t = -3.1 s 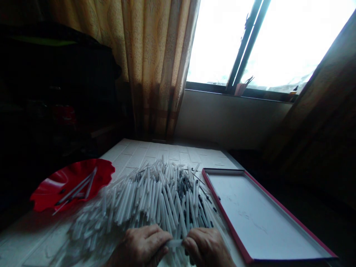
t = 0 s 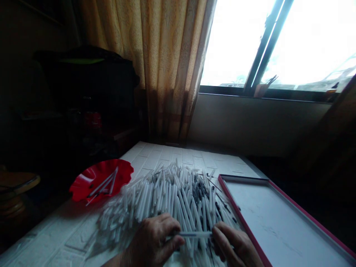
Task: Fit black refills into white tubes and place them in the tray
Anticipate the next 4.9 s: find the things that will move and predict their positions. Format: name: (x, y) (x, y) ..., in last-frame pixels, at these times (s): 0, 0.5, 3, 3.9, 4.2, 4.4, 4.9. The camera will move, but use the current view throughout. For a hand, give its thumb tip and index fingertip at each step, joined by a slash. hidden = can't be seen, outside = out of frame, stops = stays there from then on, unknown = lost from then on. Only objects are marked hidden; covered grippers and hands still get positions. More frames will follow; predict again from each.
white pen tube with black tip: (194, 234) (188, 260) (224, 240) (215, 242) (214, 242) (219, 241) (266, 196)
left hand: (184, 237)/(177, 242) (181, 248)/(180, 245) (194, 235)/(200, 229) (199, 243)/(198, 242) (200, 243)/(197, 248) (193, 238)/(198, 243) (186, 224)/(191, 212)
right hand: (212, 229)/(218, 253) (200, 248)/(191, 236) (212, 246)/(206, 244) (211, 257)/(203, 265) (209, 257)/outside (213, 254)/(207, 252) (246, 197)/(241, 199)

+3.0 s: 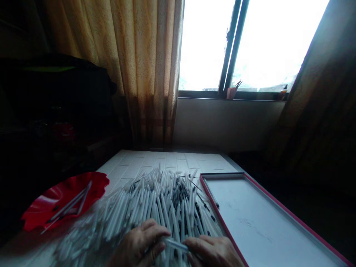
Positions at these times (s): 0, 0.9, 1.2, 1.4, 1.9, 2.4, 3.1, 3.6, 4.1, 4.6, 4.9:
white pen tube with black tip: (175, 244) (171, 249) (171, 249) (173, 246) (221, 191) (211, 186) (205, 202) stops
left hand: (163, 244)/(170, 235) (163, 252)/(166, 251) (166, 252)/(166, 258) (164, 247)/(168, 252) (155, 234)/(162, 218) (150, 226)/(158, 214) (126, 197)/(132, 187) (113, 188)/(119, 181) (103, 203)/(101, 203) (104, 212)/(108, 204) (99, 211)/(112, 194)
right hand: (186, 252)/(182, 250) (182, 265)/outside (181, 265)/outside (187, 260)/(183, 260) (221, 193)/(218, 196) (211, 186)/(213, 185) (210, 189)/(211, 187) (198, 200)/(191, 195) (178, 228)/(172, 218) (182, 238)/(171, 219) (191, 227)/(182, 206)

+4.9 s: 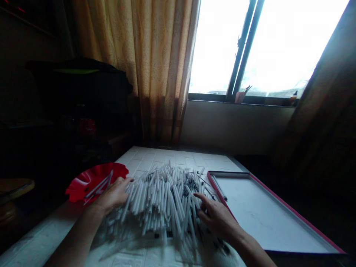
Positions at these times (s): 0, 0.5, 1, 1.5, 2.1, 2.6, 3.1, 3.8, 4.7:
white pen tube: (128, 182) (152, 187) (177, 208) (182, 213) (179, 199) (174, 196) (176, 199) (182, 203) (179, 199)
thin black refill: hidden hidden hidden hidden (199, 182) (204, 180) (211, 193) hidden hidden
left hand: (123, 193)/(132, 181) (155, 190)/(159, 181) (169, 210)/(177, 204) (175, 216)/(182, 211) (172, 205)/(176, 201) (165, 200)/(171, 199) (170, 202)/(173, 200) (179, 211)/(181, 209) (173, 207)/(180, 201)
right hand: (201, 211)/(193, 195) (203, 207)/(195, 198) (193, 217)/(182, 212) (192, 203)/(194, 215) (194, 184)/(196, 184) (203, 179)/(200, 173) (217, 191)/(209, 195) (206, 195)/(197, 184) (205, 199)/(200, 204)

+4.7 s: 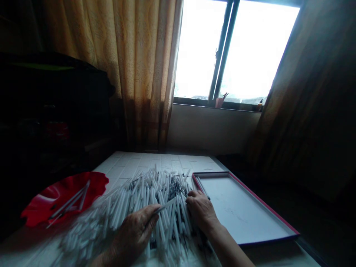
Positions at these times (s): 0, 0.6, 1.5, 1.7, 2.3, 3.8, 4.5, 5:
white pen tube: (163, 207) (165, 211) (164, 212) (164, 212) (164, 211) (165, 215) (165, 215) (166, 218)
small black pen tip: hidden (179, 204) (178, 205) (178, 206) (181, 204) (179, 212) stops
left hand: (157, 216)/(164, 209) (158, 219)/(166, 211) (156, 218)/(164, 211) (156, 219)/(164, 212) (155, 217)/(163, 212) (157, 222)/(164, 219) (156, 222)/(162, 222) (157, 223)/(163, 223)
right hand: (190, 203)/(185, 209) (179, 203)/(176, 205) (179, 208)/(175, 205) (180, 207)/(174, 206) (180, 205)/(178, 200) (180, 211)/(178, 214) (179, 204)/(181, 220) (176, 208)/(186, 225)

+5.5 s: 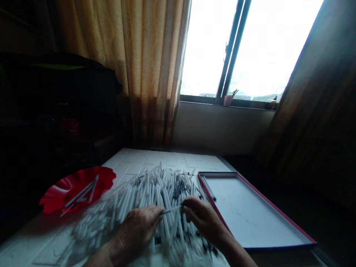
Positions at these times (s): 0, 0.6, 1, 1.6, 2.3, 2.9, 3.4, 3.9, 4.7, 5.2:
white pen tube: (169, 211) (170, 213) (170, 214) (174, 216) (180, 195) (176, 199) (176, 206) (168, 211) (169, 210) (167, 215)
left hand: (160, 216)/(166, 216) (160, 219)/(167, 220) (161, 220)/(160, 221) (161, 221)/(162, 223) (119, 193)/(121, 196) (99, 211)/(101, 215) (112, 202)/(116, 205) (132, 203)/(132, 207) (135, 205)/(138, 197) (154, 209)/(152, 209)
right hand: (184, 209)/(182, 211) (184, 212)/(184, 212) (184, 206)/(186, 217) (184, 207)/(188, 221) (187, 205)/(182, 205) (186, 209)/(180, 207) (181, 211)/(177, 214) (175, 215)/(174, 225) (175, 215)/(173, 221) (176, 219)/(172, 224)

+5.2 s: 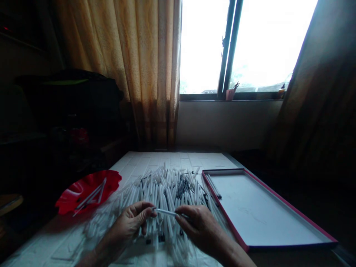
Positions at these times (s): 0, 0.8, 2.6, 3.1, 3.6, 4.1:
white pen tube: (168, 213) (164, 223) (216, 182) stops
left hand: (154, 208)/(154, 208) (154, 221)/(159, 225) unknown
right hand: (177, 217)/(174, 222) (176, 230)/(173, 235) (220, 185)/(222, 185) (213, 182)/(215, 181) (216, 181)/(216, 179) (203, 201)/(197, 202)

